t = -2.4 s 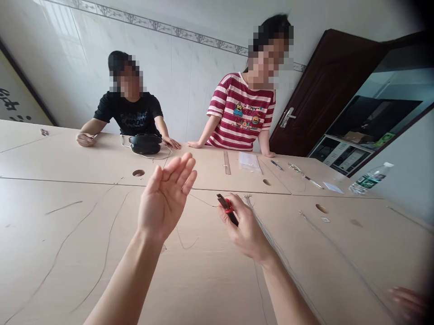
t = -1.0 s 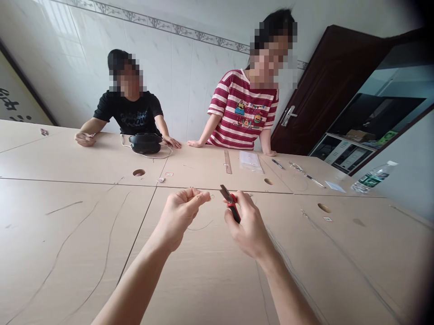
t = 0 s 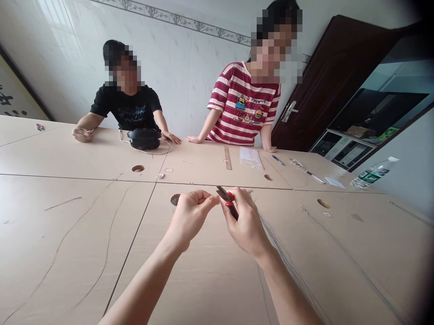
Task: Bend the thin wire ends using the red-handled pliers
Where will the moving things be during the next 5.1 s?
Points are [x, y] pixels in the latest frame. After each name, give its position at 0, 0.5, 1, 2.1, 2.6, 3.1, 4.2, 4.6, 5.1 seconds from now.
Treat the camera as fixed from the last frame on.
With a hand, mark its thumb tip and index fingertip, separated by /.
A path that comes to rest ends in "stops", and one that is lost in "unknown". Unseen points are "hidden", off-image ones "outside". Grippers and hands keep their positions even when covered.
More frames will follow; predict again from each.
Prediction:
thin wire strand: [218, 199] [220, 200] [212, 196] [214, 200] [218, 203] [219, 203] [206, 191] [211, 190] [212, 189]
left hand: [219, 198]/[212, 209] [220, 200]/[213, 209] [213, 196]/[206, 206] [215, 195]/[214, 207] [219, 203]/[214, 216] [219, 203]/[217, 214] [209, 192]/[208, 201] stops
right hand: [226, 203]/[223, 204] [227, 202]/[225, 203] [231, 204]/[227, 199] [223, 207]/[219, 206] [220, 205]/[222, 210] [222, 202]/[225, 208] [225, 211]/[218, 203] [227, 212]/[222, 207] [229, 210]/[225, 206]

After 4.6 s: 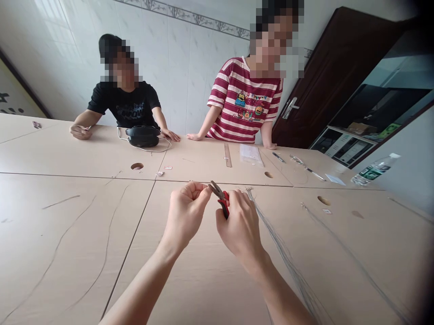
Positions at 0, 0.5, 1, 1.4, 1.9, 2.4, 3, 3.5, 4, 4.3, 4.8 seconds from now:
red-handled pliers: [222, 200] [226, 197] [224, 198] [223, 198] [222, 197] [228, 194] stops
thin wire strand: [210, 187] [211, 186] [214, 187] [214, 187] [213, 187] [219, 191] stops
left hand: [212, 187]/[211, 199] [211, 187]/[210, 198] [215, 186]/[215, 198] [216, 187]/[215, 198] [214, 187]/[215, 198] [220, 191]/[224, 198] [214, 192]/[222, 196] [214, 194]/[220, 199] stops
right hand: [227, 209]/[221, 204] [229, 207]/[225, 203] [228, 207]/[223, 205] [228, 204]/[224, 205] [226, 203]/[223, 208] [230, 200]/[228, 206] stops

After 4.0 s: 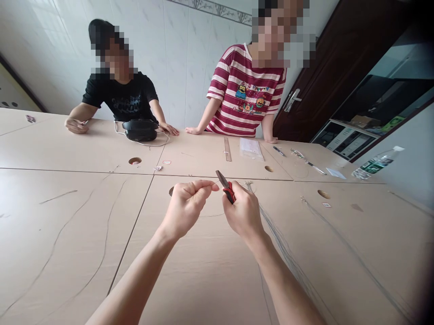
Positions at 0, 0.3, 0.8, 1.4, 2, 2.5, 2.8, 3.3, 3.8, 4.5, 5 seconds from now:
red-handled pliers: [227, 188] [227, 188] [227, 188] [222, 192] [221, 193] [237, 187] [235, 190] [234, 191] [234, 193] [232, 197] [230, 199]
thin wire strand: [216, 185] [216, 185] [216, 185] [211, 183] [210, 185] [216, 197] [218, 198] [218, 200] [216, 198] stops
left hand: [211, 190]/[217, 193] [210, 191]/[216, 194] [210, 190]/[216, 194] [210, 185]/[211, 194] [212, 186]/[205, 201] [211, 192]/[211, 203] [215, 197]/[216, 206] [214, 202]/[216, 210] [214, 196]/[216, 207] [210, 195]/[210, 206] [213, 195]/[209, 207]
right hand: [228, 195]/[227, 199] [228, 194]/[225, 196] [228, 194]/[224, 195] [226, 198]/[222, 200] [225, 199]/[220, 201] [224, 193]/[220, 192] [221, 194]/[224, 203] [220, 197]/[225, 206] [219, 200]/[224, 206] [219, 197]/[225, 204] [220, 200]/[227, 207]

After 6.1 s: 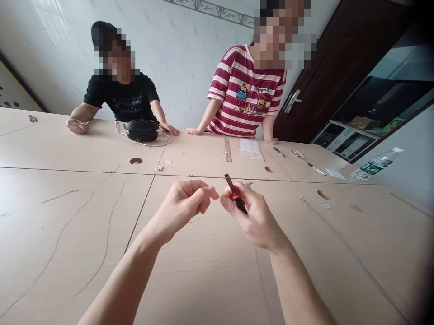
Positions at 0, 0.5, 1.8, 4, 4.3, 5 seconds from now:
red-handled pliers: [235, 195] [233, 198] [227, 201] [259, 179] [241, 190] [238, 191]
thin wire strand: [218, 197] [216, 198] [214, 198] [174, 176] [188, 181] [194, 194]
right hand: [221, 197]/[227, 205] [221, 198]/[226, 205] [221, 200]/[223, 206] [252, 181]/[253, 186] [232, 190]/[235, 198] [228, 191]/[231, 199]

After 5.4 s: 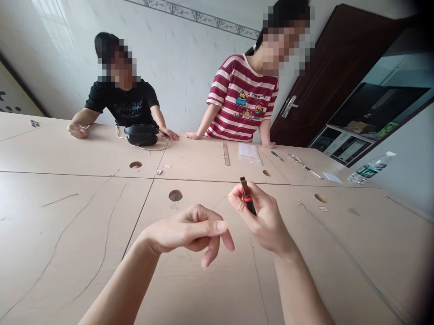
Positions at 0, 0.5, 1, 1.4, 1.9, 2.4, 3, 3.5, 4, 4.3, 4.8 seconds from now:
red-handled pliers: [248, 197] [241, 199] [245, 200] [244, 192] [222, 194] [211, 195] [206, 199] [206, 201] [205, 199] [205, 196] [205, 195]
thin wire strand: [217, 203] [200, 189] [202, 198] [216, 203] [193, 188] [184, 188] [181, 194] [189, 200] [191, 197] [192, 192] [193, 193]
left hand: [228, 218]/[232, 253] [144, 147]/[159, 133] [193, 166]/[206, 174] [217, 221]/[220, 270] [176, 179]/[179, 194] [137, 165]/[154, 144] [162, 169]/[179, 165] [174, 179]/[189, 187] [188, 192]/[184, 203] [191, 188]/[187, 200] [190, 188]/[188, 201]
right hand: [232, 196]/[236, 206] [227, 197]/[231, 207] [231, 197]/[236, 207] [231, 190]/[235, 200] [212, 194]/[216, 202] [202, 194]/[205, 201] [197, 198]/[200, 204] [200, 200]/[200, 206] [197, 196]/[198, 201] stops

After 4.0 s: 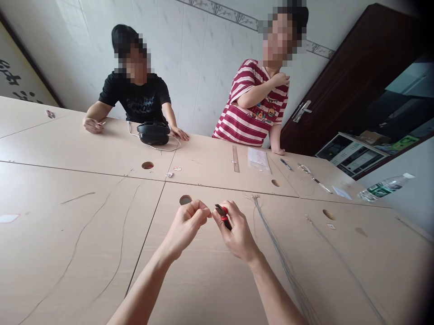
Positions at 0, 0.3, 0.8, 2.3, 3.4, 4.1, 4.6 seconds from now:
red-handled pliers: [224, 218] [225, 215] [225, 214] [213, 215] [214, 213] stops
thin wire strand: [211, 214] [212, 209] [212, 210] [205, 204] stops
right hand: [216, 213]/[217, 219] [217, 211]/[218, 217] [217, 211]/[218, 217] [216, 231]/[212, 224] [212, 217]/[214, 226] stops

